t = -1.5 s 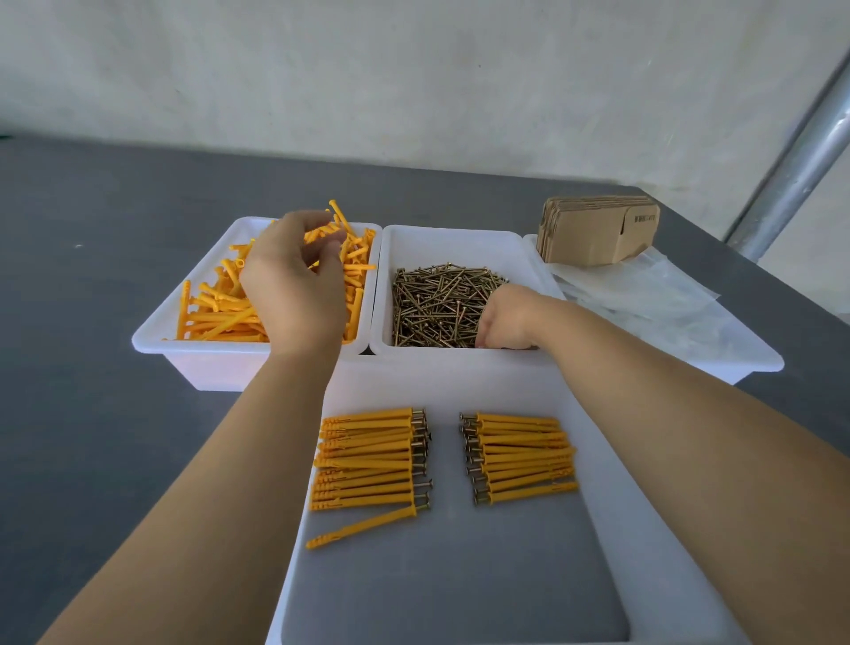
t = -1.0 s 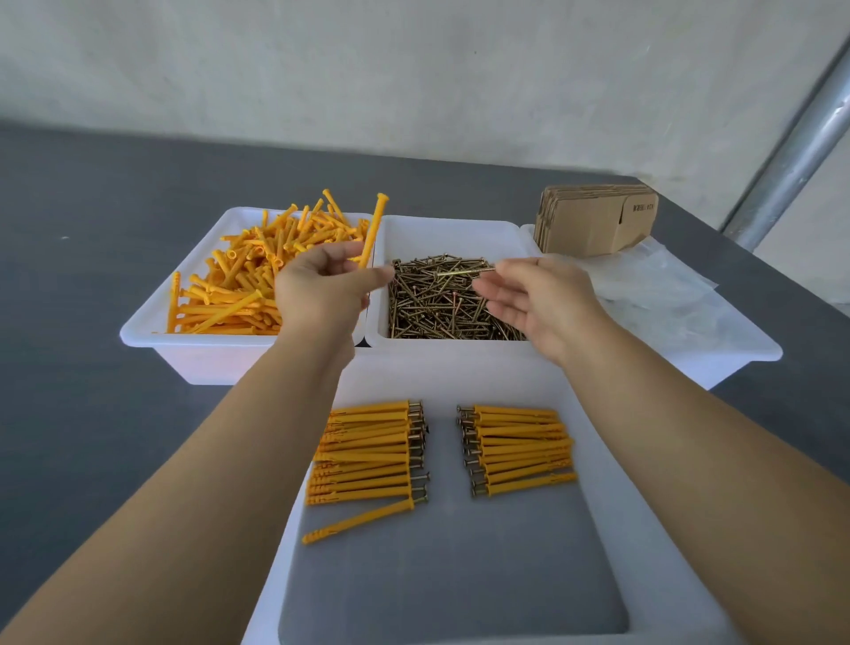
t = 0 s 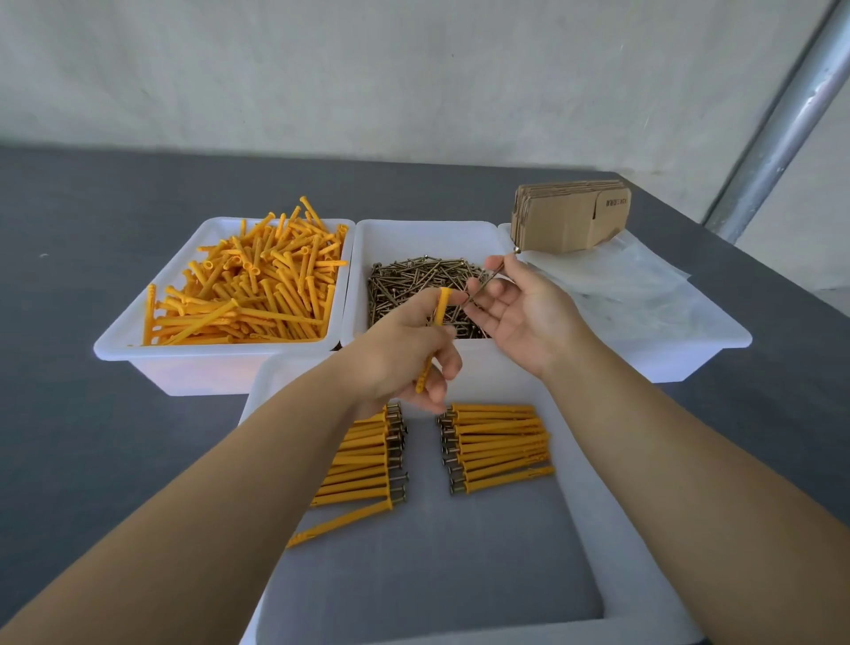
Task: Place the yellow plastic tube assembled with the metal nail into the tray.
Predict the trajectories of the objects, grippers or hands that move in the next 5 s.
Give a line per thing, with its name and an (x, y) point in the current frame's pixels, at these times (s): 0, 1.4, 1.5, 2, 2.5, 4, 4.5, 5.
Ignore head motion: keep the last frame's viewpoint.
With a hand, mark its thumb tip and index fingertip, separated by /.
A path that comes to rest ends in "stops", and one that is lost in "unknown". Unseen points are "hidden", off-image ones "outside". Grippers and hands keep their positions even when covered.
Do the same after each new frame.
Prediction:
yellow plastic tube: (433, 339) (491, 392) (483, 392) hidden hidden hidden hidden hidden
yellow plastic tube: hidden hidden hidden hidden hidden (401, 313) (407, 356) (450, 401)
left hand: (454, 330)/(479, 299) (476, 384)/(483, 381) (472, 380)/(480, 383) (470, 429)/(487, 439) (331, 295)/(331, 286) (397, 294)/(415, 265) (418, 305)/(440, 299) (464, 348)/(473, 332)
right hand: (504, 257)/(483, 264) (512, 246)/(476, 263) (513, 247)/(477, 263) (506, 250)/(474, 266) (481, 299)/(469, 293) (453, 342)/(457, 340) (472, 272)/(449, 262) (506, 274)/(493, 259)

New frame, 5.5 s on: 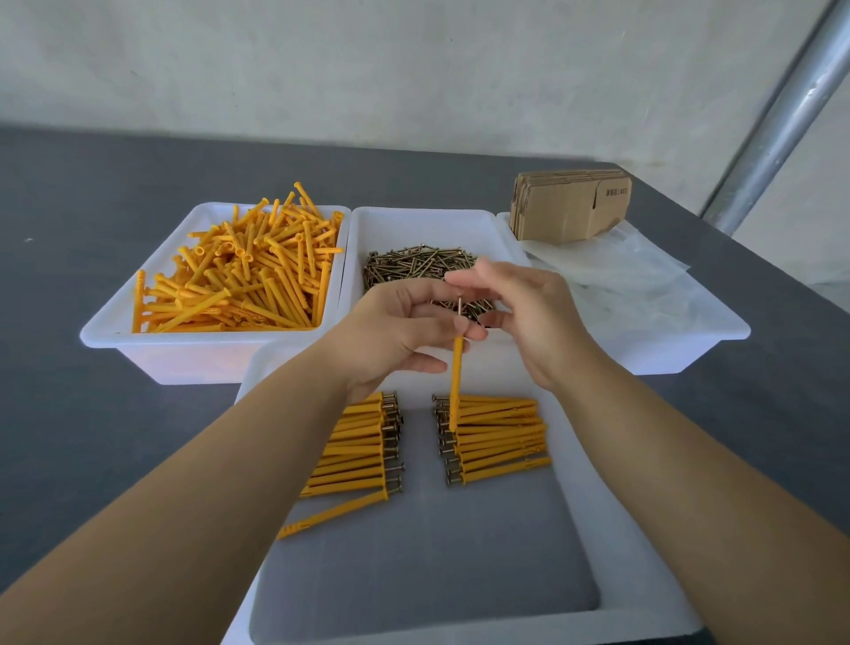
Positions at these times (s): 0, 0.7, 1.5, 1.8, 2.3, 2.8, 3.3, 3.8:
yellow plastic tube: hidden hidden hidden hidden hidden hidden (362, 251) (446, 334)
metal nail: hidden hidden hidden hidden hidden (505, 262) (497, 305) (497, 288)
left hand: (465, 327)/(476, 297) (473, 421)/(481, 423) (303, 289)/(318, 269) (304, 319)/(310, 313) (301, 320)/(298, 324) (297, 316)/(303, 319) (372, 269)/(352, 222) (448, 312)/(464, 289)
right hand: (481, 262)/(450, 271) (522, 260)/(498, 269) (460, 300)/(453, 293) (452, 324)/(452, 332) (452, 321)/(458, 328) (515, 245)/(512, 247) (480, 274)/(473, 268) (523, 262)/(500, 275)

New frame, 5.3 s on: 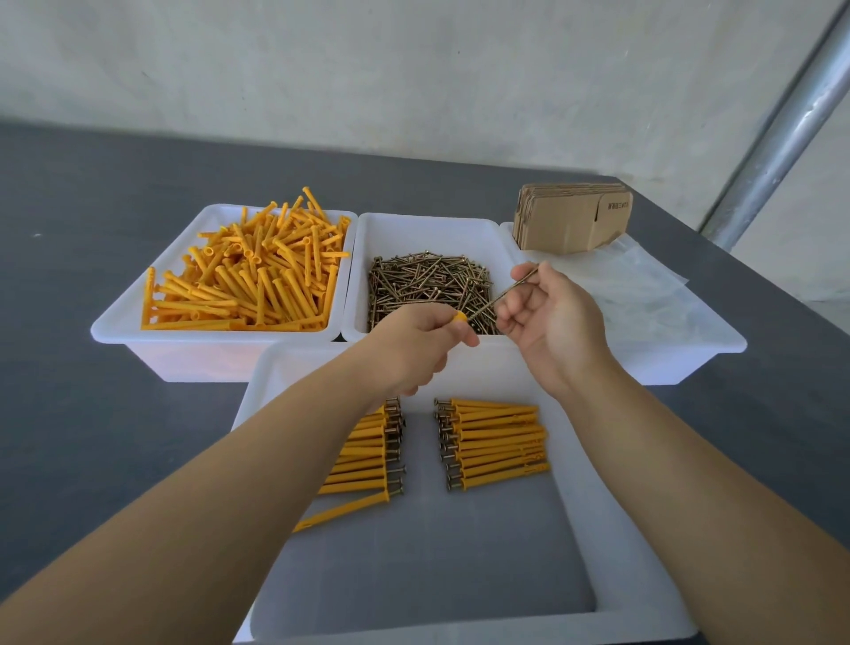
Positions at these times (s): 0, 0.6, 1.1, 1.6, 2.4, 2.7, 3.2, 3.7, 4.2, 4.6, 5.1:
yellow plastic tube: (458, 319) (481, 360) (501, 395) (495, 403) (495, 403) (495, 403) (495, 403) (495, 403) (495, 403) (495, 403) hidden
metal nail: (503, 293) (488, 304) hidden hidden hidden hidden hidden hidden hidden hidden hidden
yellow plastic tube: hidden hidden hidden hidden hidden hidden (342, 266) (413, 383) (415, 384) (417, 384) (511, 410)
metal nail: hidden hidden hidden hidden hidden hidden hidden (512, 309) (483, 326) (484, 330) (455, 351)
left hand: (459, 319)/(472, 347) (473, 312)/(485, 345) (477, 376)/(484, 380) (461, 330)/(457, 336) (333, 293)/(317, 325) (303, 279)/(312, 271) (323, 218)/(322, 203) (464, 341)/(469, 335) (447, 339)/(441, 318) (473, 353)/(470, 324) (483, 371)/(487, 357)
right hand: (539, 268)/(511, 275) (499, 297)/(469, 291) (527, 277)/(509, 279) (515, 283)/(496, 284) (457, 340)/(455, 339) (451, 330)/(450, 327) (440, 292)/(436, 294) (497, 290)/(486, 266) (471, 326)/(459, 321) (488, 290)/(463, 253) (559, 240)/(535, 214)

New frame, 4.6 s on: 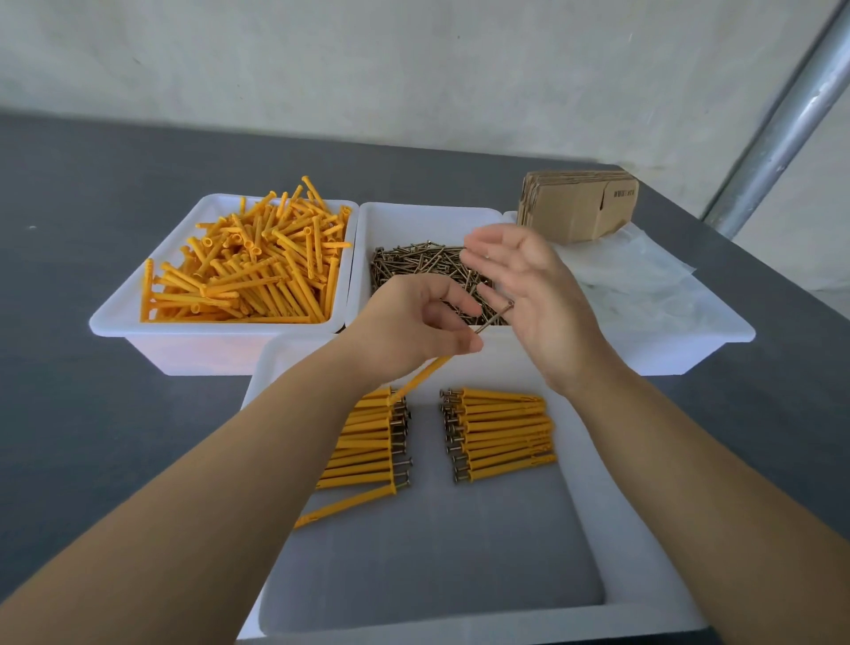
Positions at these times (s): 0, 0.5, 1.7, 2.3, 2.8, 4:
yellow plastic tube: (422, 376) (519, 401) (503, 387) stops
metal nail: (491, 321) (461, 343) hidden hidden hidden hidden
yellow plastic tube: (420, 288) (420, 288) (414, 290) (398, 264) (430, 256) (462, 290)
metal nail: hidden hidden hidden hidden (523, 272) (534, 251)
left hand: (480, 345)/(477, 315) (490, 363)/(494, 348) (422, 296)/(389, 341) (405, 289)/(396, 297) (420, 291)/(420, 287) (427, 317)/(430, 302)
right hand: (496, 280)/(470, 241) (569, 228)/(544, 201) (443, 318)/(428, 313) (481, 300)/(468, 294) (524, 259)/(512, 249) (585, 227)/(572, 211)

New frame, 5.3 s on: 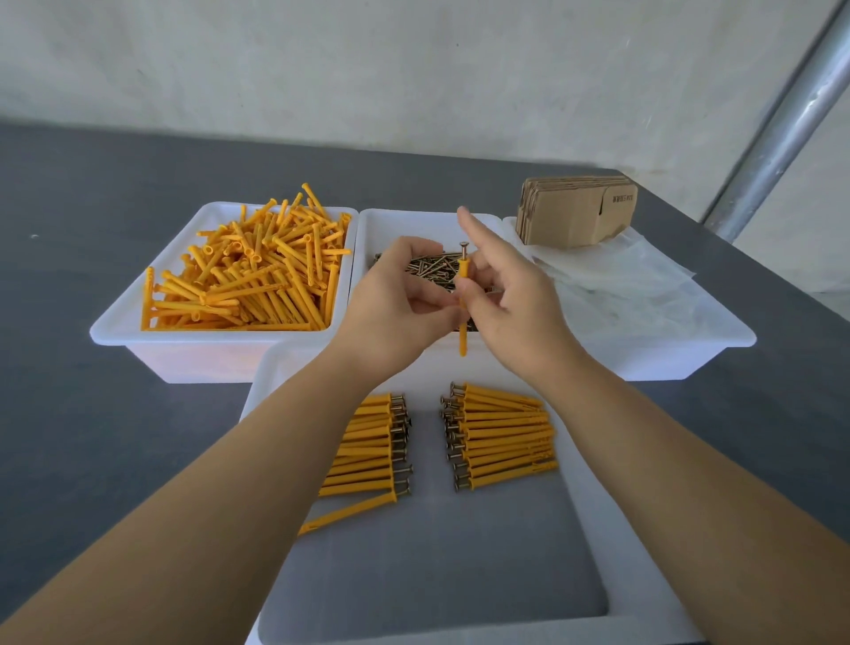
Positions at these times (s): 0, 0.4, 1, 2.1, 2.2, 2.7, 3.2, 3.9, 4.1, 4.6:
yellow plastic tube: hidden hidden hidden hidden hidden hidden (353, 244) (424, 363) stops
left hand: (462, 312)/(442, 255) (439, 293)/(436, 300) (468, 395)/(482, 397) (340, 285)/(309, 301) (340, 290)/(307, 307) (302, 287)/(304, 297) (353, 262)/(354, 198) (463, 320)/(473, 317) (461, 321)/(475, 315) (463, 318)/(479, 307)
right hand: (459, 281)/(466, 209) (455, 285)/(461, 231) (510, 268)/(503, 243) (483, 323)/(470, 330) (481, 321)/(479, 344) (439, 309)/(459, 337) (473, 280)/(473, 265) (516, 258)/(513, 251) stops

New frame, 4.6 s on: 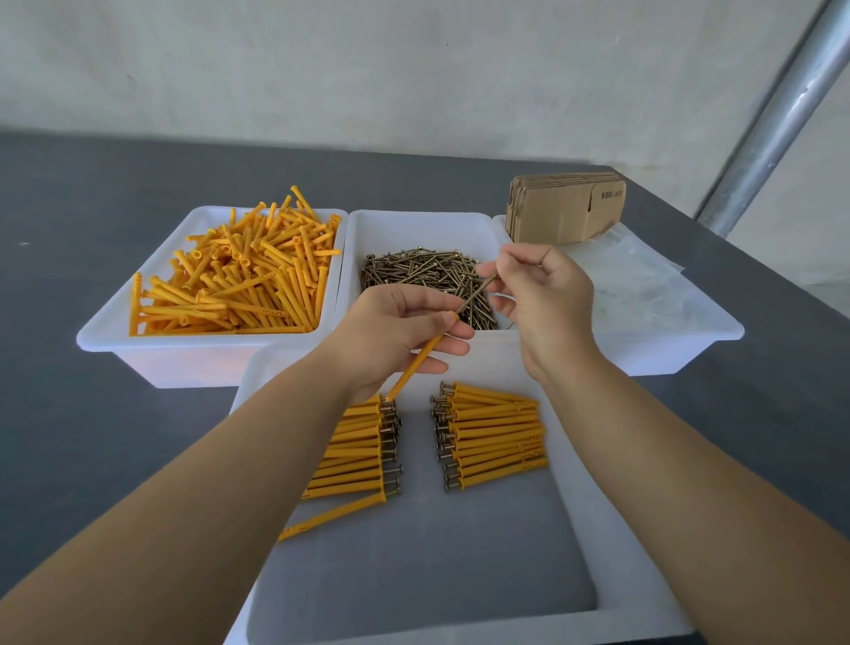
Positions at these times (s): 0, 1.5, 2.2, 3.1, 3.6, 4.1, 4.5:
yellow plastic tube: (417, 362) (494, 402) stops
yellow plastic tube: hidden hidden hidden hidden (366, 300) (390, 368) (408, 361)
left hand: (448, 317)/(465, 305) (484, 330)/(469, 338) (355, 296)/(311, 305) (318, 268)/(320, 254) (369, 222)/(380, 222) (429, 307)/(439, 291) (443, 312)/(450, 291)
right hand: (503, 259)/(502, 254) (512, 266)/(494, 266) (441, 323)/(445, 327) (450, 293)/(442, 299) (495, 271)/(479, 260) (468, 257)/(464, 259) (471, 273)/(487, 225)

